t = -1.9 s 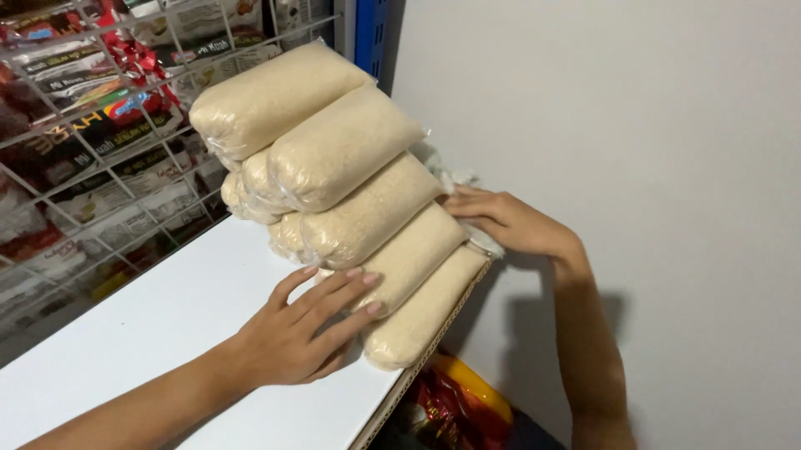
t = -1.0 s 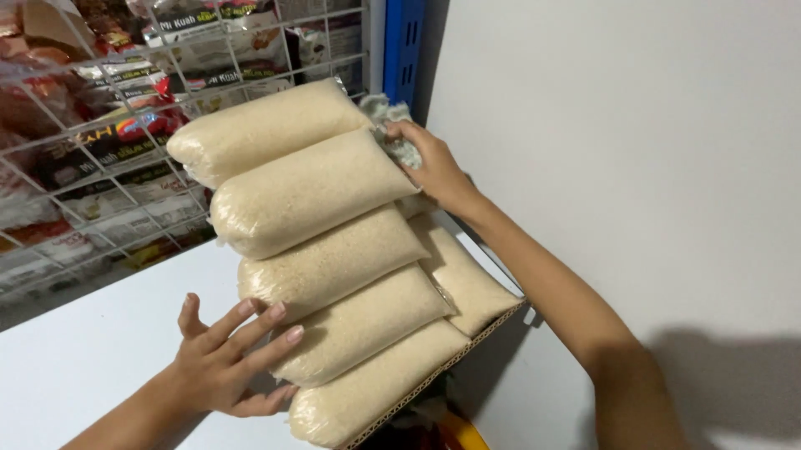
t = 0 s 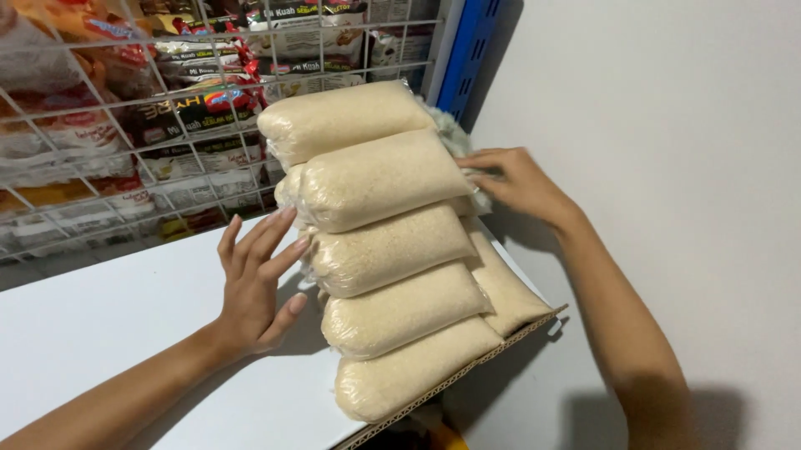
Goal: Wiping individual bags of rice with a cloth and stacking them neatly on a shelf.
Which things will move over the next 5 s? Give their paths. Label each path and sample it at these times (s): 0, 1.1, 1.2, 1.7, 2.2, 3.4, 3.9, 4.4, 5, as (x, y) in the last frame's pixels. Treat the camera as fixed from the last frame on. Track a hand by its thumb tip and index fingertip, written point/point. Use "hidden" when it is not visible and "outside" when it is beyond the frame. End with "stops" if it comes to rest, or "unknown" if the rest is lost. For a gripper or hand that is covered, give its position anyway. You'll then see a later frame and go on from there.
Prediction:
pale green fluffy cloth: (461, 156) (449, 168) (454, 180) (404, 155) (379, 171) (425, 248) (447, 316) (481, 316) (493, 332)
left hand: (303, 302)/(312, 244) (317, 297)/(323, 233) (318, 297)/(324, 233) (320, 296)/(326, 234) (318, 296)/(325, 235) (323, 286)/(325, 240) (322, 289)/(324, 240) (327, 296)/(331, 256) (323, 301)/(330, 257)
right hand: (463, 177)/(454, 162) (436, 210)/(437, 204) (440, 200)/(441, 193) (409, 186)/(394, 160) (351, 217)/(335, 172) (412, 287)/(404, 247) (408, 338)/(420, 310) (445, 343)/(459, 314) (474, 355)/(482, 341)

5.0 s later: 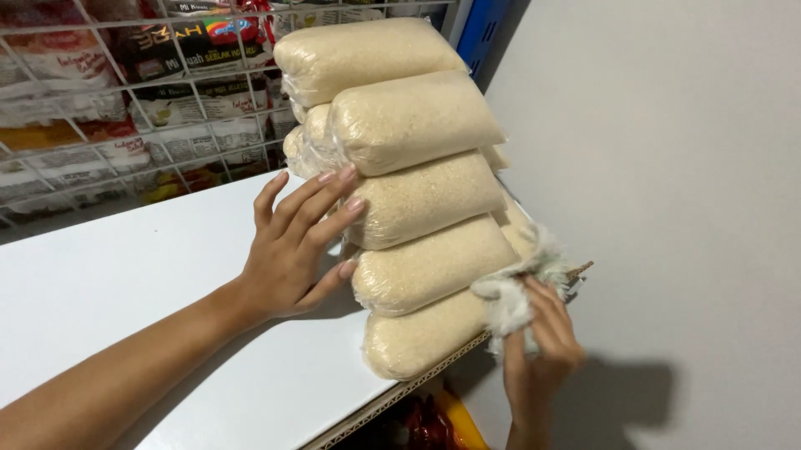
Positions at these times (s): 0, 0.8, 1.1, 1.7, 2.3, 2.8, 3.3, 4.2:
pale green fluffy cloth: (523, 290) (542, 272) (512, 241) (572, 205) (452, 66) (391, 32) (489, 134) (481, 310)
left hand: (353, 257)/(361, 208) (358, 306)/(408, 269) (359, 305)/(408, 269) (363, 304)/(408, 267) (360, 303)/(403, 259) (359, 312)/(400, 262) (253, 398)/(292, 363) (256, 356)/(284, 324)
right hand: (503, 314)/(512, 300) (535, 277)/(529, 252) (525, 259)/(498, 242) (579, 180)/(573, 174) (456, 83)/(445, 93) (384, 38)/(361, 35) (455, 159)/(436, 114) (429, 355)/(433, 318)

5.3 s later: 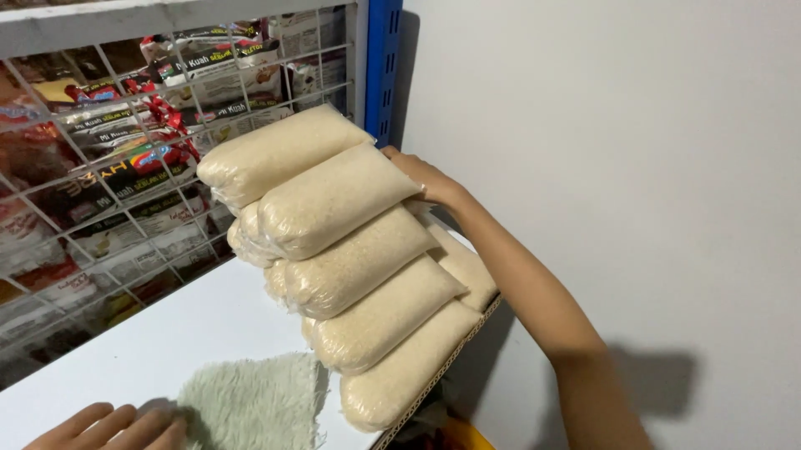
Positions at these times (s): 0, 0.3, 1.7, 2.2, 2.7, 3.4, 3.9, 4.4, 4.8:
pale green fluffy cloth: (253, 402) (253, 402) (253, 402) (253, 402) (253, 402) (253, 402) (253, 402) outside (333, 84)
clear plastic bag of rice: hidden hidden (374, 52) (281, 154) (285, 147) (315, 142) (318, 140) (274, 153) (274, 153)
left hand: (162, 438)/(175, 417) (179, 430)/(187, 397) (122, 440)/(171, 368) (233, 221)/(201, 139) (254, 143)/(249, 104) (320, 147)/(272, 119) (326, 171)/(302, 97) (214, 125)/(216, 102) (207, 231)/(175, 167)
right hand: (367, 181)/(372, 154) (366, 175)/(373, 145) (372, 93)/(352, 44) (292, 189)/(229, 140) (301, 103)/(262, 91) (283, 102)/(261, 102) (285, 216)/(281, 203) outside (323, 96)/(306, 86)

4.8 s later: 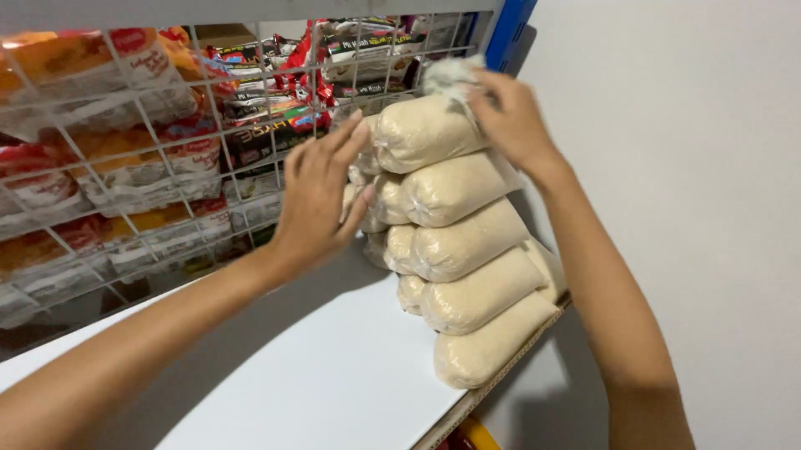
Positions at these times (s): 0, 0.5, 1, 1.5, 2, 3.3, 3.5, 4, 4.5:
pale green fluffy cloth: (453, 80) (400, 130) (460, 82) (437, 121) (448, 127) (460, 176) (487, 178) (426, 116) (454, 97)
left hand: (374, 187)/(365, 129) (387, 204)/(378, 167) (413, 164)/(417, 108) (432, 151)/(404, 108) (419, 159)/(410, 112) (422, 158)/(417, 120) (426, 158)/(415, 112) (428, 171)/(364, 38) (402, 187)/(376, 51)
right hand: (479, 89)/(460, 78) (386, 151)/(381, 126) (482, 101)/(476, 107) (457, 147)/(441, 117) (443, 144)/(432, 96) (481, 202)/(461, 173) (502, 200)/(486, 175) (456, 123)/(426, 101) (474, 124)/(453, 103)

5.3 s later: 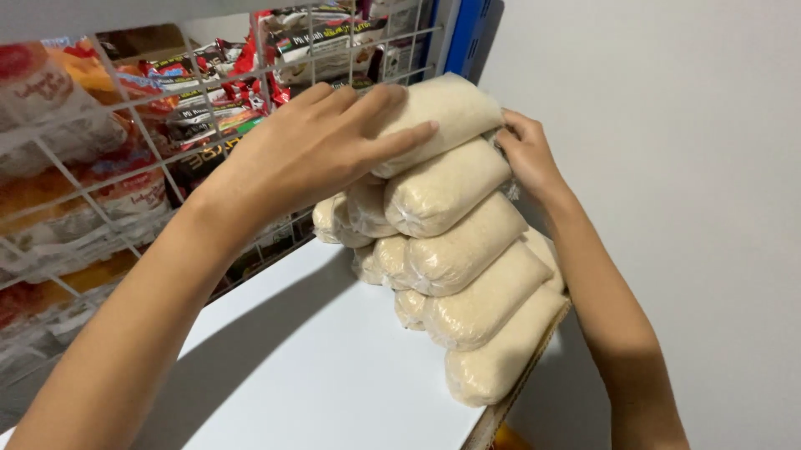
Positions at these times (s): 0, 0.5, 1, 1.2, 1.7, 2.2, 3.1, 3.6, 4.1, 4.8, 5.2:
pale green fluffy cloth: (503, 156) (499, 116) (485, 112) (488, 101) (498, 144) (443, 43) (507, 94) (441, 140) (486, 102) stops
clear plastic bag of rice: (432, 122) (446, 77) (410, 106) (421, 107) (412, 121) stops
left hand: (348, 146)/(426, 126) (433, 105)/(430, 50) (395, 136)/(381, 99) (395, 131)/(385, 99) (372, 118)/(377, 88) (385, 176)/(374, 95) (376, 168)/(389, 105) (373, 170)/(385, 111) stops
right hand: (499, 133)/(480, 127) (507, 77)/(497, 71) (475, 42)/(469, 58) (482, 42)/(452, 55) (435, 47)/(443, 83) (471, 66)/(441, 29) (515, 113)/(515, 74) (465, 143)/(461, 129) (473, 109)/(464, 98) (456, 120)/(464, 96) (465, 120)/(464, 97)

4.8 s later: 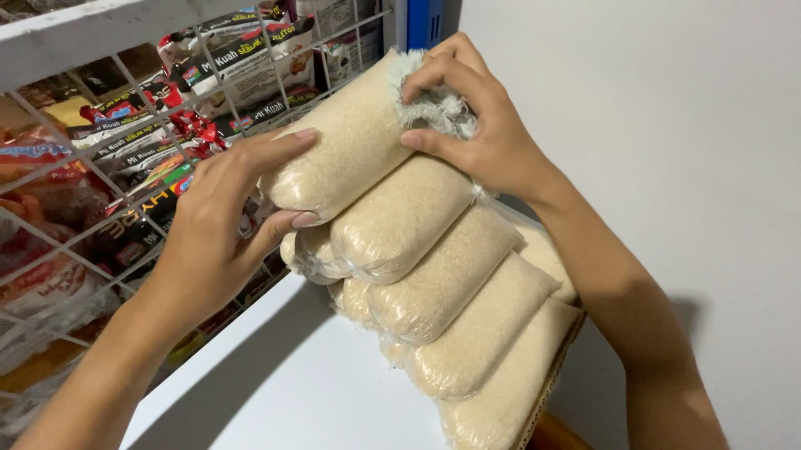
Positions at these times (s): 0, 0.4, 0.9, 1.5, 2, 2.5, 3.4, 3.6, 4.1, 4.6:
pale green fluffy cloth: (432, 100) (436, 99) (389, 150) (412, 123) (444, 105) (455, 113) (410, 138) (440, 125) (451, 62) (337, 150)
clear plastic bag of rice: (343, 143) (343, 143) (340, 143) (339, 146) (340, 143) (340, 142) (333, 145) (334, 143) (339, 143) (319, 163)
left hand: (308, 214)/(306, 145) (309, 215)/(305, 146) (312, 215)/(306, 146) (305, 213)/(304, 145) (304, 212)/(304, 143) (308, 213)/(304, 142) (304, 212)/(302, 142) (305, 213)/(301, 142) (304, 213)/(303, 144) (301, 218)/(219, 97)
right hand: (397, 136)/(404, 103) (408, 134)/(408, 102) (377, 161)/(363, 117) (399, 145)/(392, 104) (424, 109)/(416, 81) (423, 112)/(432, 90) (388, 154)/(400, 116) (404, 142)/(414, 102) (419, 49)/outside (313, 161)/(282, 134)

